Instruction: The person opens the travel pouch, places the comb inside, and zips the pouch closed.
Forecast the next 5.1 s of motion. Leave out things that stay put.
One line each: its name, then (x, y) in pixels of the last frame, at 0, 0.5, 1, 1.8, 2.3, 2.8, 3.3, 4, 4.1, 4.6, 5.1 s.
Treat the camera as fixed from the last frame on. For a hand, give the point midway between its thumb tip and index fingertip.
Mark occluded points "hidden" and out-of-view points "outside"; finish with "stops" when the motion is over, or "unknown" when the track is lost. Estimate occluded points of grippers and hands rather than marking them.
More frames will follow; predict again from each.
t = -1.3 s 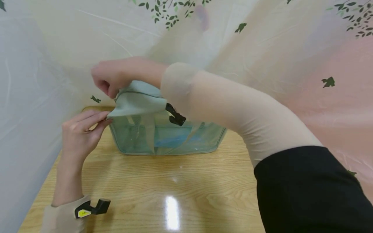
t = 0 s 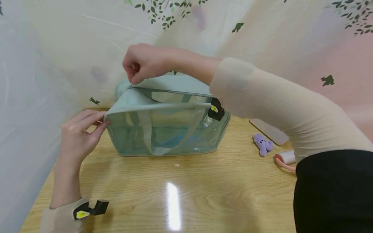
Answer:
right hand: (133, 82) (144, 80) (153, 82) (171, 83) (179, 83) (188, 86) (201, 87) (215, 89) (217, 89) (223, 91) (231, 95)

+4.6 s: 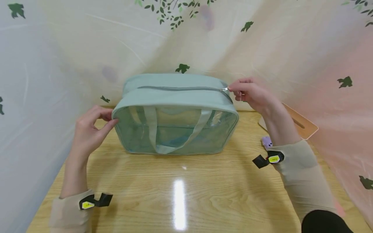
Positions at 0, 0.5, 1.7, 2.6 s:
right hand: (230, 91) (238, 96) (241, 110) (233, 124)

